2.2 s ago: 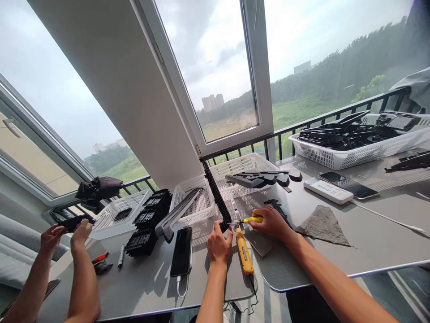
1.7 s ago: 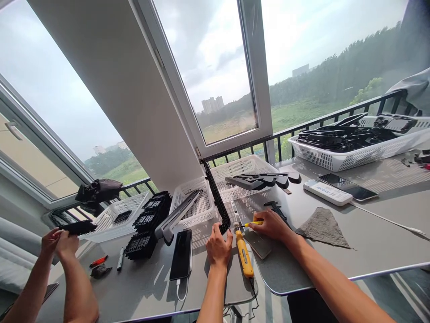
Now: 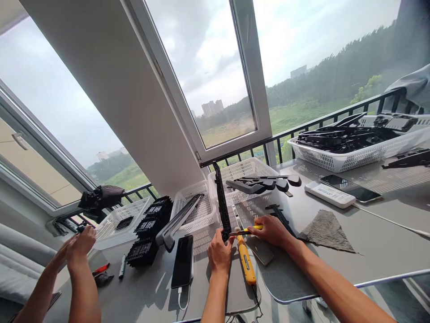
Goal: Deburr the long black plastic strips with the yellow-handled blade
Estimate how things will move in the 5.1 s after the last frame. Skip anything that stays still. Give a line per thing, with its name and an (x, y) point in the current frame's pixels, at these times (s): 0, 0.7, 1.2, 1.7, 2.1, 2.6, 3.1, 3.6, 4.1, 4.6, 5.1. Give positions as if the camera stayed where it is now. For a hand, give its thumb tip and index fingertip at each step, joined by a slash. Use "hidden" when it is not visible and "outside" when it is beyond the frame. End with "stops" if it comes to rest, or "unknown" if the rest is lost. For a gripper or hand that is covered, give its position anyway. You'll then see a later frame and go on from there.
yellow-handled deburring blade: (249, 230) (249, 229) (250, 229) (250, 229) (252, 226) (251, 224) (252, 222) (249, 225) (247, 227) (242, 229) (242, 228)
right hand: (248, 227)/(261, 234) (248, 227)/(262, 234) (249, 226)/(263, 233) (249, 226)/(263, 233) (251, 222)/(263, 231) (249, 221)/(262, 230) (250, 217)/(262, 229) (247, 224)/(257, 231) (245, 227)/(254, 232) (242, 231)/(250, 234) (242, 228)/(250, 235)

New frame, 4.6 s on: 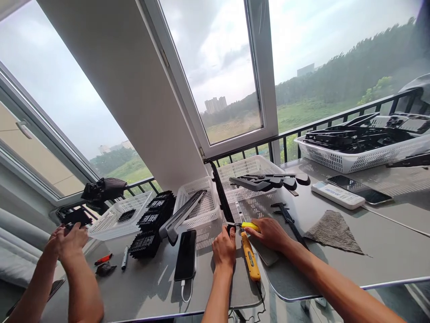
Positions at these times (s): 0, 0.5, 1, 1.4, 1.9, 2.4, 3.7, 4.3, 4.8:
long black plastic strip: (223, 197) (222, 196) (234, 200) (236, 200) (231, 201) (233, 201) (236, 201) (236, 201) (232, 201)
yellow-handled deburring blade: (245, 225) (245, 224) (248, 224) (248, 226) (250, 227) (254, 218) (253, 219) (255, 217) (254, 226)
right hand: (245, 227)/(253, 231) (245, 225)/(253, 231) (246, 223)/(256, 233) (246, 226)/(258, 234) (248, 225)/(261, 234) (249, 218)/(261, 229) (250, 217)/(260, 227) (252, 215)/(262, 226) (248, 224)/(262, 233)

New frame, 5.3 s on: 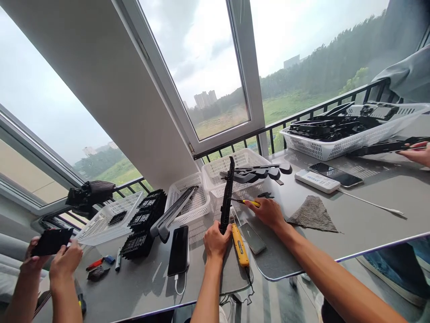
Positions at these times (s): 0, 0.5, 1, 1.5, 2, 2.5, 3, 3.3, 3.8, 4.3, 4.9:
long black plastic strip: (227, 196) (228, 197) (228, 197) (227, 197) (228, 196) (227, 198) (227, 202) (225, 204) (229, 206) (227, 204) (232, 209)
yellow-handled deburring blade: (248, 203) (249, 202) (248, 202) (241, 204) (240, 204) (239, 205) (238, 206) (236, 200) stops
left hand: (228, 225)/(223, 230) (228, 225)/(224, 231) (228, 225)/(224, 231) (228, 225)/(223, 230) (228, 224)/(223, 230) (226, 226)/(225, 233) (223, 203)/(225, 199) (225, 195)/(228, 198) (228, 201)/(230, 202) (222, 197)/(228, 202) (225, 197)/(228, 197)
right hand: (245, 199)/(255, 210) (245, 199)/(255, 210) (245, 199)/(255, 211) (241, 205)/(245, 211) (240, 206)/(244, 210) (241, 205)/(244, 211) (240, 206)/(242, 212) (239, 200)/(236, 205) (231, 199)/(246, 209) stops

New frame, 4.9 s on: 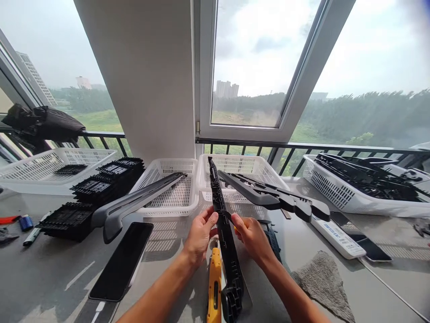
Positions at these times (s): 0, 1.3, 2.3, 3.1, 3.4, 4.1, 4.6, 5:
long black plastic strip: (224, 229) (226, 238) (213, 235) (220, 239) (219, 239) (221, 241) stops
yellow-handled deburring blade: (236, 221) (247, 219) (235, 234) (244, 226) stops
left hand: (223, 212)/(223, 209) (230, 229)/(233, 211) (213, 215)/(221, 203) (229, 223)/(229, 222) (227, 222)/(229, 220) (230, 226)/(232, 221) stops
right hand: (231, 213)/(239, 237) (241, 211)/(250, 230) (223, 230)/(240, 246) (234, 220)/(250, 238) (234, 220)/(249, 237) (236, 220)/(249, 237) stops

